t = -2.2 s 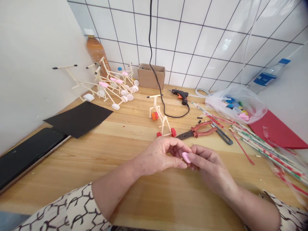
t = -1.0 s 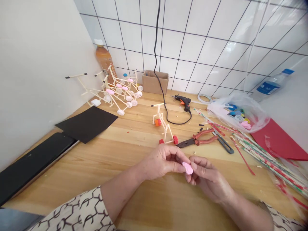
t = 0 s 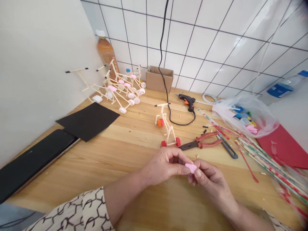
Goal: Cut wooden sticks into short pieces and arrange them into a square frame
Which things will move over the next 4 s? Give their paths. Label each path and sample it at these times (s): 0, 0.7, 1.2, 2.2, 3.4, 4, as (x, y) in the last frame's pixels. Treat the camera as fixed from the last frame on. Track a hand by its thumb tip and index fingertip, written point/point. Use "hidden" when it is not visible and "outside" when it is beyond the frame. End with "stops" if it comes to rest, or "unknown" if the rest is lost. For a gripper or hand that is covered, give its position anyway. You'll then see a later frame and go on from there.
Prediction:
right hand: (194, 170)/(192, 179) (195, 176)/(190, 178) (194, 177)/(187, 177) (192, 168)/(189, 175) (192, 166)/(190, 171) (192, 165)/(189, 171)

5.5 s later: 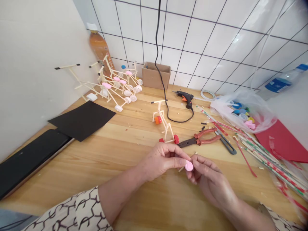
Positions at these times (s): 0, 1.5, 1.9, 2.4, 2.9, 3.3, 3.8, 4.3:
pink clay seat: (189, 166) (188, 165) (188, 163) (188, 163) (188, 165) (186, 166) (186, 168) (185, 171)
left hand: (192, 164)/(192, 164) (191, 162)/(189, 163) (190, 160)/(188, 159) (192, 162)/(188, 161) (194, 174)/(196, 163) (194, 173)/(196, 169) (193, 175)/(193, 170) (193, 180)/(193, 176)
right hand: (192, 161)/(191, 171) (193, 162)/(189, 169) (189, 166)/(187, 168) (189, 165)/(186, 169) (190, 163)/(189, 171) (188, 165)/(187, 172) (187, 167)/(187, 173) (184, 170)/(188, 178)

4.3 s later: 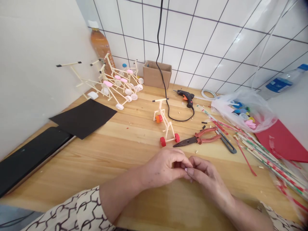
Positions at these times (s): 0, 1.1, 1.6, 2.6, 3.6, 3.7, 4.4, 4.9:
pink clay seat: (186, 169) (189, 165) (190, 171) (188, 163) (189, 153) (190, 151) (183, 151) (181, 130)
left hand: (194, 178)/(194, 174) (196, 168)/(197, 168) (196, 176)/(193, 171) (192, 169)/(189, 161) (191, 153)/(187, 150) (191, 151)/(186, 147) (186, 148)/(180, 149) (165, 124)/(167, 125)
right hand: (185, 168)/(188, 176) (194, 159)/(191, 170) (192, 167)/(190, 171) (192, 169)/(191, 159) (187, 160)/(188, 154) (187, 156)/(188, 151) (183, 154)/(181, 149) (181, 132)/(180, 130)

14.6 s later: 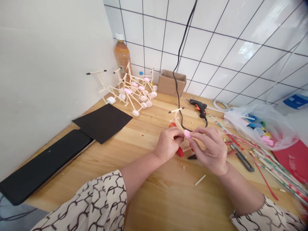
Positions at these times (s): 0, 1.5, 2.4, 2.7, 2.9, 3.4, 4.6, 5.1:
left hand: (185, 138)/(188, 140) (183, 139)/(187, 139) (180, 132)/(184, 128) (180, 133)/(185, 129) (180, 132)/(185, 129) (182, 133)/(187, 129) (180, 140)/(185, 138) (182, 135)/(183, 136)
right hand: (191, 139)/(189, 136) (189, 139)/(191, 134) (187, 138)/(189, 132) (184, 135)/(187, 131) (185, 135)/(187, 132) (186, 133)/(186, 134) (189, 141)/(189, 144) (194, 138)/(192, 137)

